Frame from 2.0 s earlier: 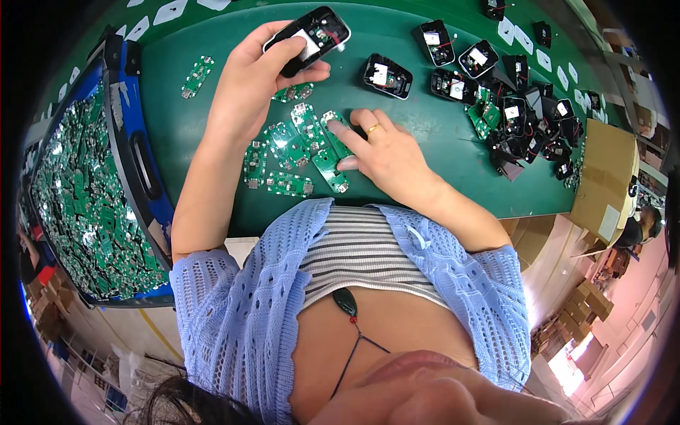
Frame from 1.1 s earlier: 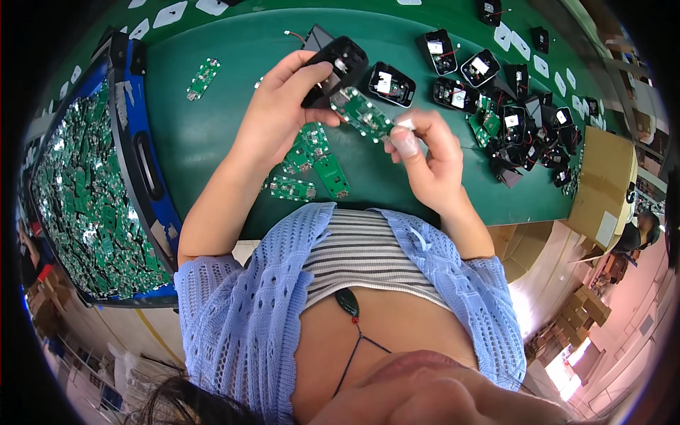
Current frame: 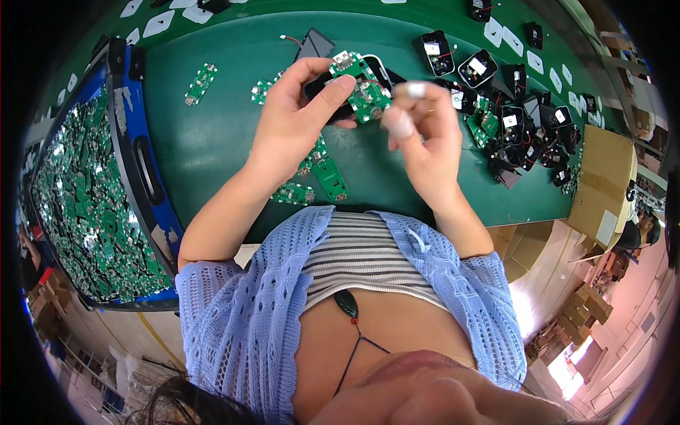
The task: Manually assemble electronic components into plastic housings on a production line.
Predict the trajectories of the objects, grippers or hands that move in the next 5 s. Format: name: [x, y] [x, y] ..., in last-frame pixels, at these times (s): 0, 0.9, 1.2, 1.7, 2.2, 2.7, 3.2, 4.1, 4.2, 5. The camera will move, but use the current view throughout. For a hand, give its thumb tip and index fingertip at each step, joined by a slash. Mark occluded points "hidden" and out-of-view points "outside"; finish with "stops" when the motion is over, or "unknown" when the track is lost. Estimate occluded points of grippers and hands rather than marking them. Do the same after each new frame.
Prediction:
black plastic housing: [342, 87] [350, 81] [354, 95] [348, 89] [347, 88] [358, 88] [358, 93] [346, 88] [345, 82] [378, 86]
green circuit board: [360, 86] [374, 91] [376, 106] [368, 92] [367, 92] [374, 94] [377, 96] [384, 83] [382, 94] [384, 89]
left hand: [349, 79]/[349, 69] [369, 101]/[375, 87] [369, 92]/[366, 89] [361, 98]/[356, 59] [360, 96]/[360, 57] [364, 99]/[370, 62] [365, 103]/[372, 64] [341, 89]/[339, 52] [341, 89]/[342, 54] [357, 90]/[362, 59]
right hand: [389, 110]/[396, 90] [394, 111]/[396, 94] [385, 97]/[386, 83] [387, 102]/[396, 90] [386, 104]/[391, 89] [381, 114]/[395, 100] [386, 108]/[404, 102] [401, 90]/[425, 61] [401, 100]/[422, 68] [389, 97]/[402, 86]

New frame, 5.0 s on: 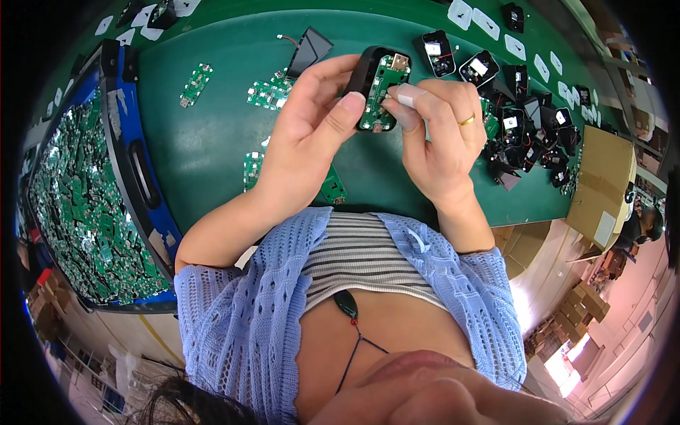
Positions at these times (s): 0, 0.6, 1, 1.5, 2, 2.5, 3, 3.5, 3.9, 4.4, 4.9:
black plastic housing: [378, 89] [374, 74] [400, 10] hidden hidden hidden hidden hidden hidden hidden hidden
green circuit board: [385, 92] [378, 74] [398, 11] hidden hidden hidden hidden hidden hidden hidden hidden
black plastic housing: hidden hidden hidden hidden [361, 11] [290, 51] [300, 53] [330, 86] [328, 90] [341, 94] [346, 93]
green circuit board: [333, 186] [333, 186] [333, 186] [333, 186] [333, 186] [338, 180] [331, 168] [371, 89] [359, 81] [365, 94] [371, 94]
green circuit board: [310, 141] [310, 141] [310, 141] [310, 141] [310, 141] [345, 136] [363, 129] stops
left hand: [357, 95]/[362, 61] [368, 77]/[362, 41] outside outside outside [269, 42]/[277, 25] [293, 43]/[302, 33] [336, 72]/[333, 65] [337, 80]/[340, 62] [361, 89]/[349, 77] [357, 87]/[371, 66]
right hand: [390, 100]/[404, 90] [383, 90]/[409, 54] [402, 10]/outside outside [418, 34]/[430, 8] [351, 170]/[346, 150] [358, 168]/[347, 151] [407, 111]/[410, 90] [392, 93]/[394, 79] [388, 100]/[399, 81] [388, 90]/[398, 85]

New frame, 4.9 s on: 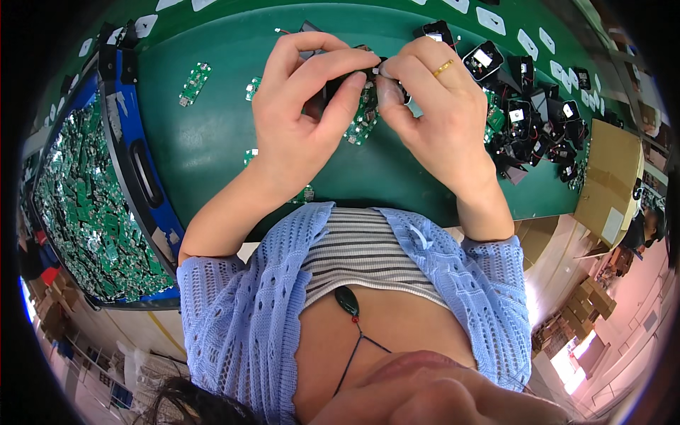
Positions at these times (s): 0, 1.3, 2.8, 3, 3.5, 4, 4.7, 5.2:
black plastic housing: [342, 87] [329, 74] [357, 69] [342, 67] [348, 57] [345, 70] [365, 74] [332, 61]
green circuit board: [368, 87] [356, 71] [371, 82] [361, 62] [355, 72] [351, 103] [365, 74] [342, 59]
left hand: [354, 80]/[367, 58] [339, 78]/[340, 39] [363, 92]/[371, 59] [356, 76]/[347, 42] [341, 71]/[342, 42] [343, 80]/[348, 52] [339, 72]/[348, 48] [311, 68]/[310, 37]
right hand: [387, 82]/[396, 77] [383, 90]/[387, 71] [383, 87]/[394, 81] [383, 65]/[392, 58] [395, 81]/[412, 52] [362, 120]/[358, 90] [372, 80]/[383, 70] [351, 81]/[359, 57]

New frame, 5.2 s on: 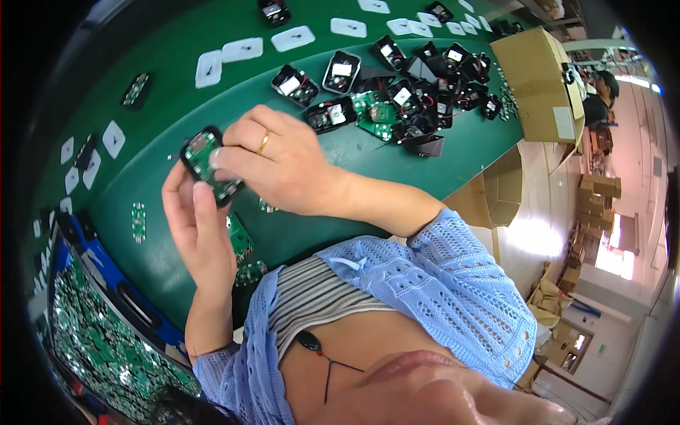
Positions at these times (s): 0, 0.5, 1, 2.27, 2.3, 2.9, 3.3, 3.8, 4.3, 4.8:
black plastic housing: [212, 166] [205, 90] [184, 58] hidden hidden hidden hidden hidden hidden hidden
green circuit board: [212, 166] [204, 88] [185, 59] hidden hidden hidden hidden hidden hidden hidden
green circuit board: [268, 202] [268, 202] [268, 202] [274, 192] [275, 194] [296, 187] [284, 234] [297, 201] [237, 199] [256, 182]
black plastic housing: [274, 11] [274, 11] [263, 13] [200, 168] [204, 172] [232, 190] [224, 189] [231, 189] [238, 202] [240, 197]
left hand: [199, 182]/[190, 156] [199, 93]/[193, 72] [180, 42]/[168, 40] [184, 172]/[189, 149] [188, 174]/[194, 152] [226, 179]/[224, 170] [216, 180]/[215, 168] [224, 178]/[224, 170] [239, 181]/[237, 175] [246, 186]/[242, 170]
right hand: [229, 176]/[220, 159] [214, 105]/[205, 66] [257, 24]/outside [287, 200]/[263, 191] [287, 204]/[265, 194] [303, 205]/[314, 168] [296, 222]/[286, 191] [310, 195]/[305, 188] [254, 190]/[255, 175] [267, 176]/[281, 169]

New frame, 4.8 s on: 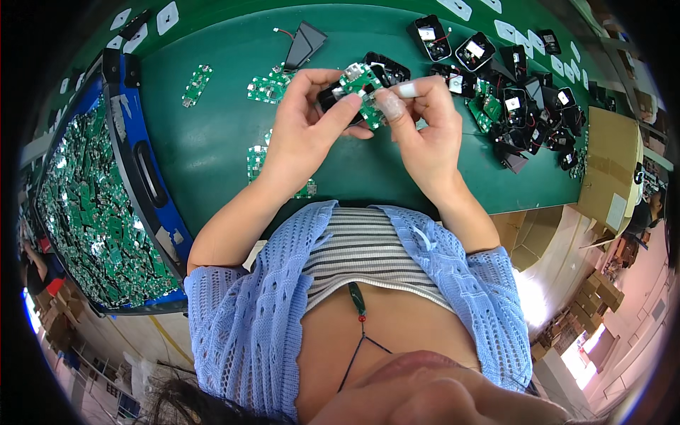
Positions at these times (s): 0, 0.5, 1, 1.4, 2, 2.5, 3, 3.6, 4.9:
green circuit board: [364, 96] [350, 95] [362, 89] [362, 103] [359, 87] [361, 85] [363, 87] [368, 87] [343, 115]
black plastic housing: [340, 101] [327, 89] [339, 78] [334, 92] [337, 87] [337, 88] [341, 90] [349, 88] [339, 81]
left hand: [351, 94]/[349, 79] [344, 90]/[348, 63] [363, 97]/[368, 82] [359, 90]/[358, 82] [342, 94]/[342, 57] [351, 97]/[355, 56] [350, 102]/[352, 65] [353, 105]/[358, 76] [344, 96]/[348, 68]
right hand: [379, 96]/[394, 97] [375, 94]/[380, 83] [388, 108]/[387, 95] [370, 99]/[378, 85] [377, 97]/[385, 86] [380, 104]/[376, 87] [383, 100]/[387, 94] [375, 97]/[384, 91] [366, 134]/[350, 119]

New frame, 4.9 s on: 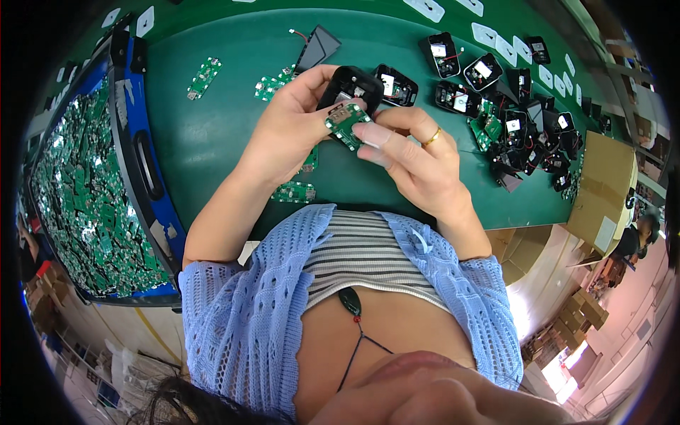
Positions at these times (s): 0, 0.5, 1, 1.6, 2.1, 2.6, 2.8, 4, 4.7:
green circuit board: [352, 125] [377, 100] [375, 100] [368, 85] outside outside outside hidden hidden
black plastic housing: [352, 92] [367, 94] [372, 97] [368, 85] outside outside outside hidden hidden
black plastic housing: hidden hidden hidden hidden [538, 44] [498, 21] [482, 13] [250, 42] [357, 89]
green circuit board: [269, 89] [269, 89] [269, 89] [269, 89] hidden hidden hidden hidden [415, 109]
left hand: [354, 107]/[360, 78] [349, 89]/[358, 70] [366, 104]/[361, 70] [364, 82]/[356, 58] outside outside [474, 20]/outside [242, 33]/[251, 25] [355, 76]/[362, 70]
right hand: [371, 146]/[359, 131] [384, 106]/[397, 97] [384, 103]/[393, 93] [381, 103]/[399, 64] [475, 17]/[485, 4] [530, 28]/[533, 28] [503, 21]/[502, 11] [293, 118]/[281, 102] [437, 122]/[433, 110]

